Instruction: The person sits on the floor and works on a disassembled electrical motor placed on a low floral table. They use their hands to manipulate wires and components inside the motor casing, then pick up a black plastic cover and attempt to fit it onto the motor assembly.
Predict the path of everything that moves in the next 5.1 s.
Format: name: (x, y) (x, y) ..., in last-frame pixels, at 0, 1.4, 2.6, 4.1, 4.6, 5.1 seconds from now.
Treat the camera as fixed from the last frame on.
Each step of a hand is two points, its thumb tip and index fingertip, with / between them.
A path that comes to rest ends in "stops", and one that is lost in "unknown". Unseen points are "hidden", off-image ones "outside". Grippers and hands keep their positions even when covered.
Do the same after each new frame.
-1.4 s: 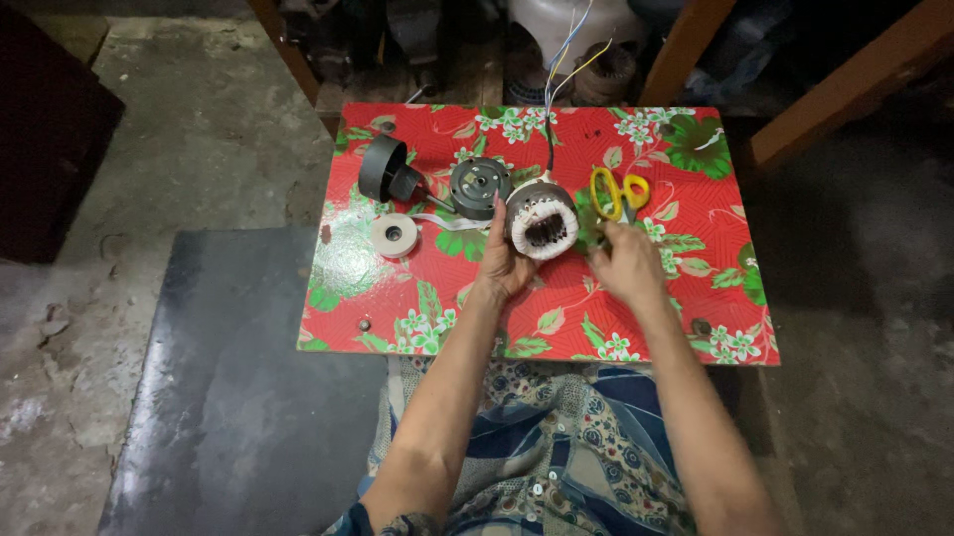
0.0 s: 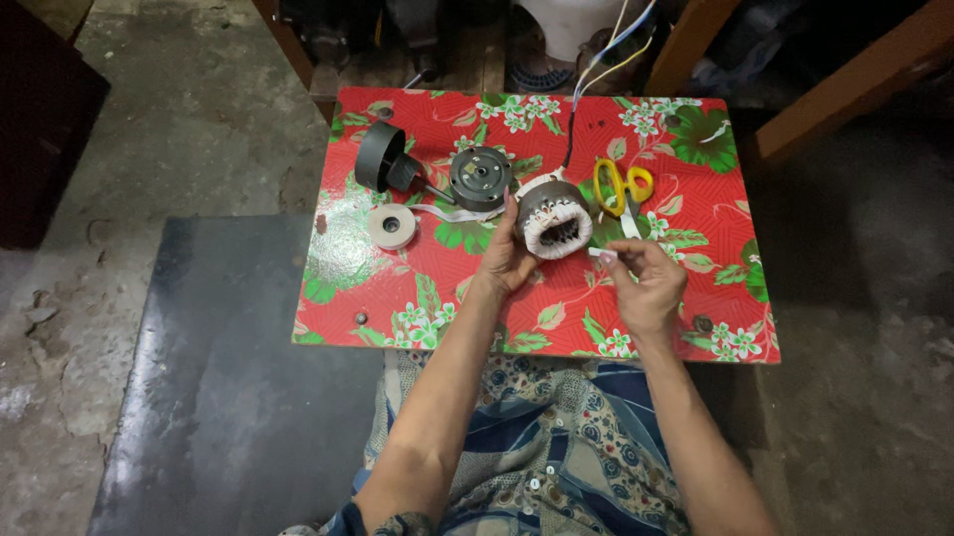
right hand: (607, 254)/(613, 242) (585, 254)/(570, 237) (578, 251)/(571, 248) (602, 251)/(604, 247) (594, 253)/(589, 246) (596, 263)/(598, 238)

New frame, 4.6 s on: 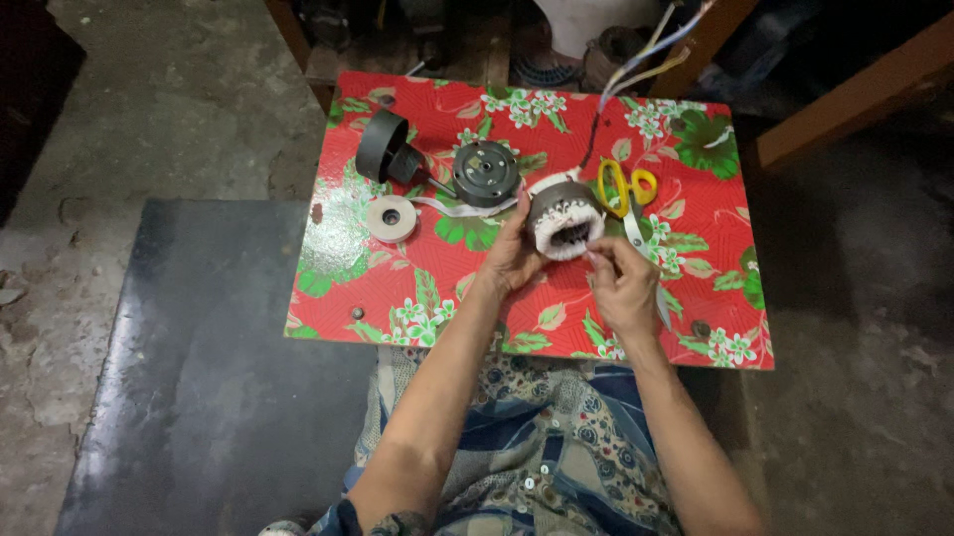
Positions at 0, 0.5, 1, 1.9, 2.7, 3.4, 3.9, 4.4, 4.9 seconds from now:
motor stator with white-wrapped windings and lead wires: (565, 216) (556, 219) (563, 219) (556, 249) (559, 220) stops
small white insulation strip: (590, 253) (603, 259) (597, 265) hidden hidden (622, 273) (584, 251) (568, 248) (564, 250)
left hand: (521, 192)/(563, 190) (517, 196)/(551, 191) (521, 195)/(557, 192) (531, 199)/(576, 224) (529, 207)/(552, 191) stops
right hand: (598, 256)/(593, 249) (597, 266)/(600, 240) (595, 268)/(593, 259) (597, 233)/(571, 201) (592, 223)/(597, 205) (599, 257)/(607, 256) (594, 257)/(586, 244) (587, 260)/(579, 246) (586, 257)/(574, 249)

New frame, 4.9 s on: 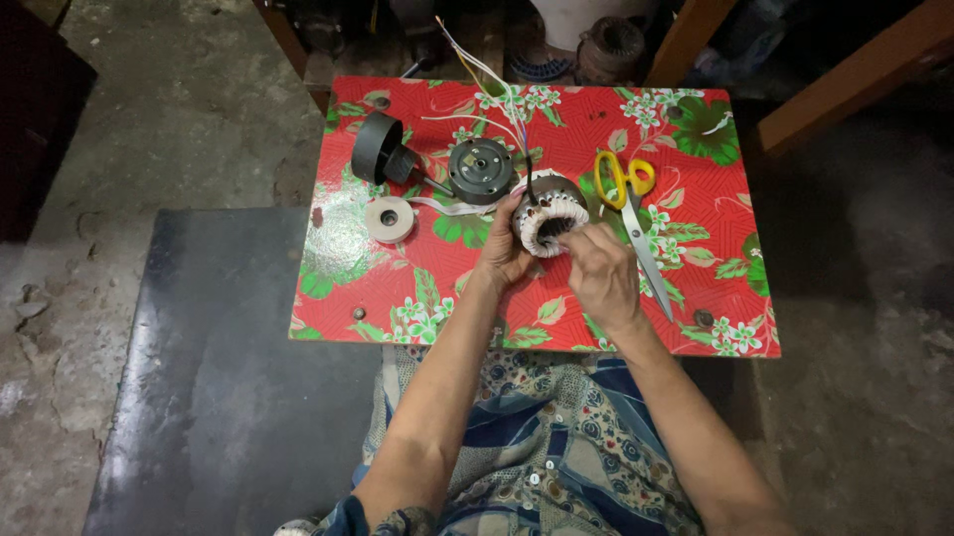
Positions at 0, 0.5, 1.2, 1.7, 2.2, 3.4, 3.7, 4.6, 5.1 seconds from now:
right hand: (579, 246)/(566, 238) (576, 259)/(555, 240) (578, 259)/(561, 245) (576, 264)/(557, 244) (570, 265)/(560, 249) (563, 268)/(553, 251) (560, 266)/(550, 251) (555, 247)/(550, 237) (551, 241)/(569, 236)

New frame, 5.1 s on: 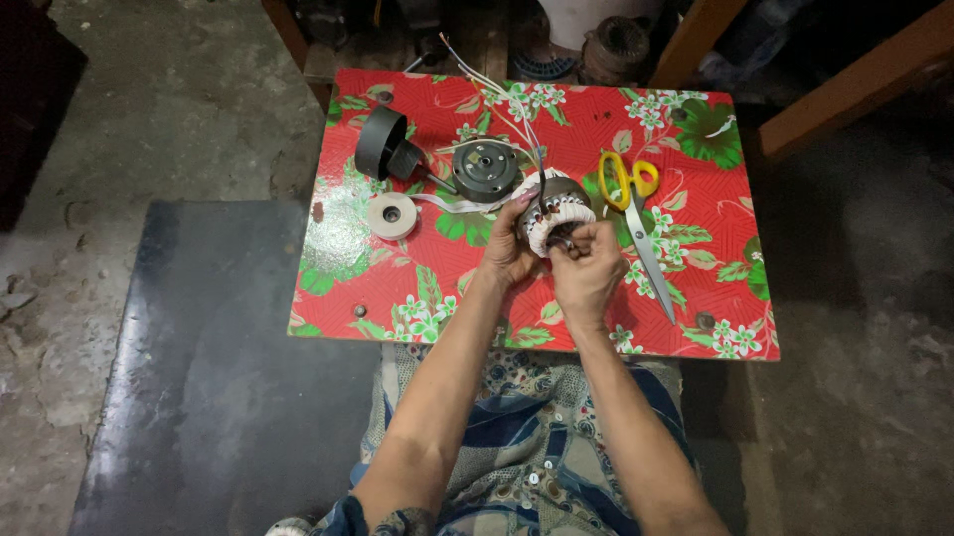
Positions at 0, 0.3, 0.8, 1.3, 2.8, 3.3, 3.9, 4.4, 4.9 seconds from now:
right hand: (557, 243)/(575, 238) (556, 242)/(572, 240) (556, 243)/(569, 245) (555, 242)/(567, 244) (573, 251)/(564, 239) (566, 253)/(559, 241) (553, 243)/(582, 184) stops

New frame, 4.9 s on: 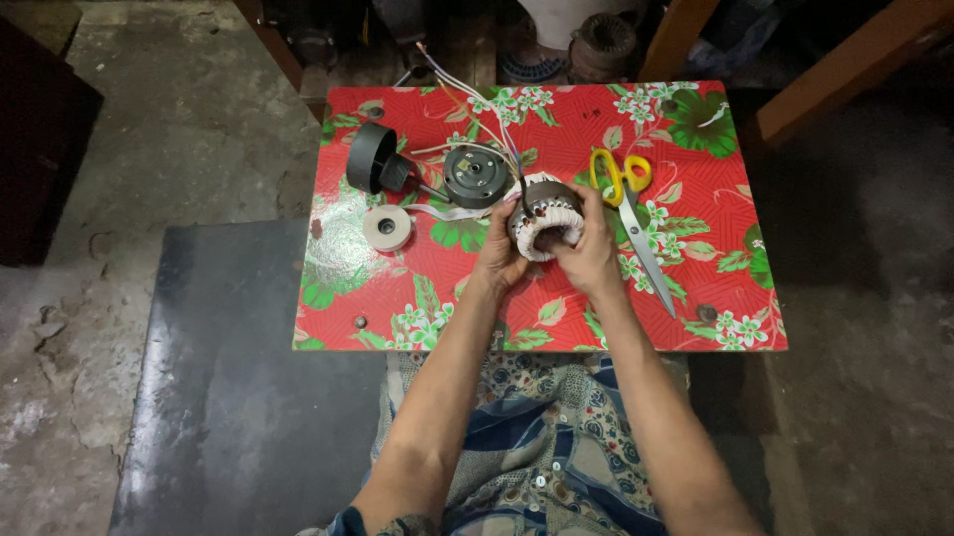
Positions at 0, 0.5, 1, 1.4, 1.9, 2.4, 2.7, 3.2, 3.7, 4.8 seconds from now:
right hand: (541, 242)/(568, 185) (547, 240)/(567, 195) (553, 242)/(572, 198) (554, 241)/(576, 195) (555, 235)/(580, 195) (553, 232)/(569, 183) (552, 239)/(563, 176) (562, 234)/(558, 179) (564, 241)/(565, 188) (537, 260)/(546, 240)

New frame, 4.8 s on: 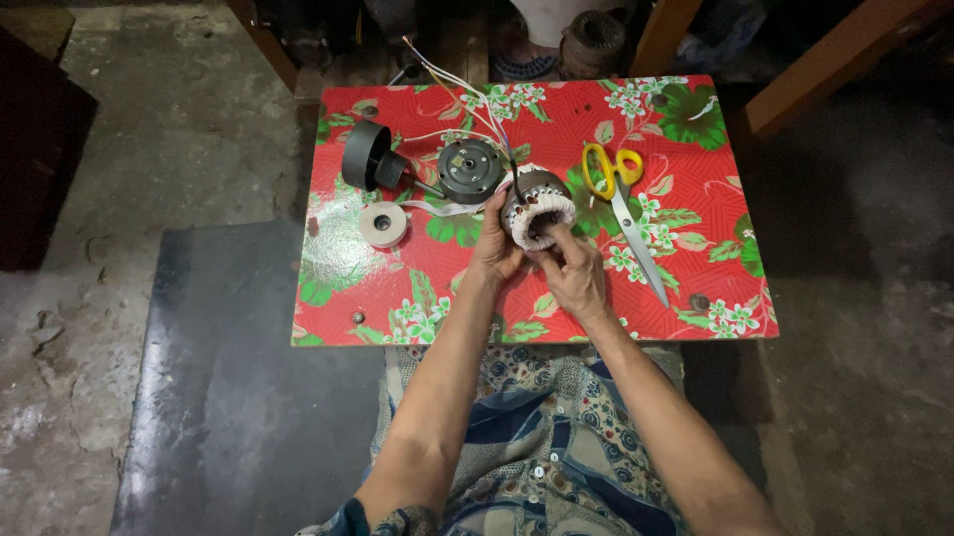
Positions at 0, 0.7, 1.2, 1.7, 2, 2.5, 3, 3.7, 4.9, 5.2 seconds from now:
right hand: (531, 249)/(540, 230) (532, 251)/(537, 235) (540, 259)/(547, 239) (549, 233)/(593, 165) (544, 229)/(567, 168) (559, 227)/(556, 163) (560, 224)/(546, 167) (569, 223)/(545, 169) (549, 235)/(564, 180) (548, 237)/(571, 183)

